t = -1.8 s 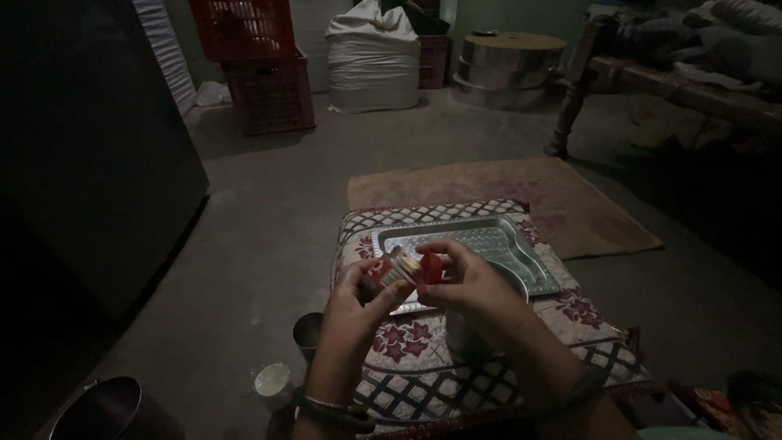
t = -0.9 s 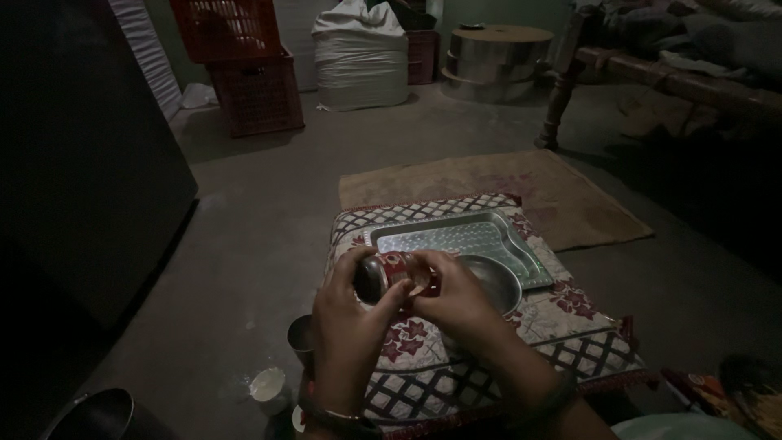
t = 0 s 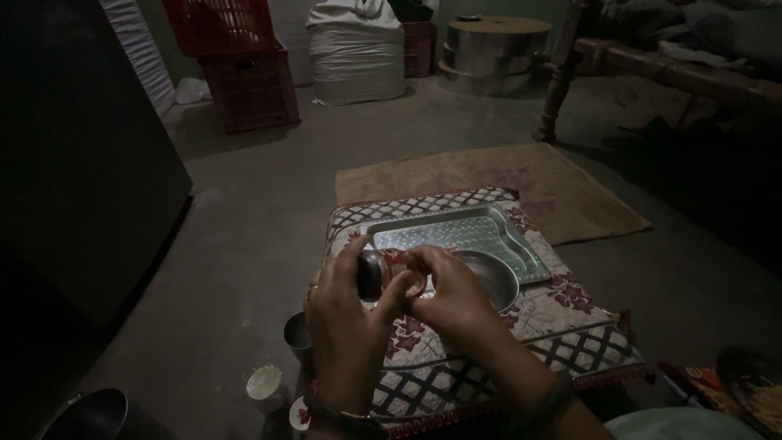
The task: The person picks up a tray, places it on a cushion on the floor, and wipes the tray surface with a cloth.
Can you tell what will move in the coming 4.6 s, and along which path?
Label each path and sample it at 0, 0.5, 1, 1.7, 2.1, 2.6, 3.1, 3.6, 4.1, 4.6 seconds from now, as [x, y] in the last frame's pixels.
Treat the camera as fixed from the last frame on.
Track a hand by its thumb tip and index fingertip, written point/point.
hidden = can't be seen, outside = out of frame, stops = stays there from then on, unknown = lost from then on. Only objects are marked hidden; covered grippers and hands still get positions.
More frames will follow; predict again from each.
small glass jar with red label: [385, 273] [390, 272] [390, 258] [416, 242] [433, 239] [455, 257] [451, 259] [456, 269] [457, 274] [444, 272]
red jar lid: [419, 281] [422, 281] [426, 269] [444, 263] [461, 265] [480, 271] hidden hidden hidden [469, 278]
left hand: [412, 275]/[366, 236] [415, 277]/[369, 236] [418, 264]/[365, 215] [437, 238]/[392, 207] [455, 240]/[411, 201] [475, 263]/[444, 216] [469, 272]/[439, 224] [471, 289]/[446, 234] [471, 294]/[448, 240] [465, 288]/[428, 247]
right hand: [393, 303]/[407, 261] [393, 301]/[407, 262] [410, 293]/[416, 261] [424, 281]/[439, 260] [433, 278]/[452, 252] [460, 284]/[478, 267] [460, 279]/[474, 267] [470, 290]/[460, 277] [464, 297]/[466, 284] [464, 298]/[467, 281]

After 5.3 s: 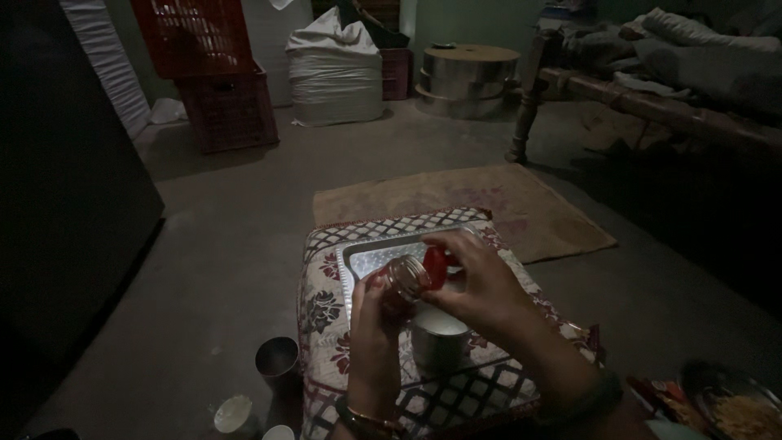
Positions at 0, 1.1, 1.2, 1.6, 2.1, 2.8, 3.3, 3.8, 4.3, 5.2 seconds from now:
small glass jar with red label: [400, 285] [386, 293] [383, 287] [374, 289] [375, 298] [381, 298] [389, 293] [391, 309] [390, 310] [378, 323]
red jar lid: [434, 266] [420, 284] [422, 274] [440, 270] [432, 287] [426, 291] [409, 269] [401, 288] [396, 288] [382, 295]
left hand: [370, 278]/[393, 267] [396, 299]/[389, 283] [388, 295]/[385, 274] [390, 292]/[367, 275] [374, 286]/[370, 283] [377, 289]/[376, 282] [380, 286]/[386, 275] [376, 298]/[393, 277] [377, 308]/[390, 277] [335, 282]/[389, 283]
right hand: [421, 296]/[422, 240] [408, 316]/[406, 262] [406, 307]/[410, 258] [415, 284]/[432, 258] [427, 306]/[437, 286] [422, 317]/[427, 294] [405, 293]/[393, 245] [401, 313]/[375, 275] [387, 327]/[381, 287] [389, 326]/[358, 272]

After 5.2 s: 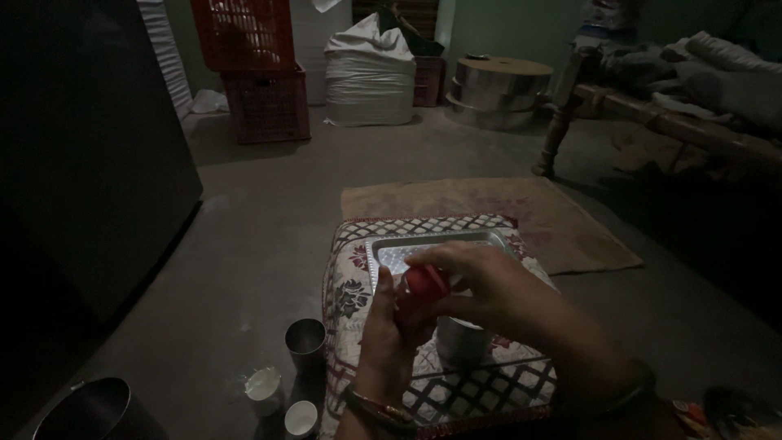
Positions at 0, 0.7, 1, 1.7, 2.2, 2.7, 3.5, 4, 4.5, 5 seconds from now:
small glass jar with red label: [415, 310] [409, 315] [405, 311] hidden hidden [544, 272] hidden hidden hidden hidden
red jar lid: [425, 282] [419, 290] [412, 288] [410, 304] [433, 282] [575, 256] [673, 320] [662, 347] [659, 354] [650, 364]
left hand: [379, 268]/[427, 275] [372, 267]/[430, 280] [368, 269]/[424, 281] [384, 276]/[423, 269] [388, 271]/[417, 257] [495, 294]/[515, 282] [667, 291]/[636, 294] [673, 318]/[634, 318] [660, 321]/[627, 322] [664, 313]/[628, 317]
right hand: [430, 311]/[404, 260] [412, 313]/[399, 263] [410, 315]/[401, 266] [378, 313]/[384, 291] [407, 303]/[411, 256] [544, 289]/[556, 219] [647, 331]/[672, 311] [650, 339]/[657, 345] [673, 345]/[654, 360] [643, 360]/[658, 360]

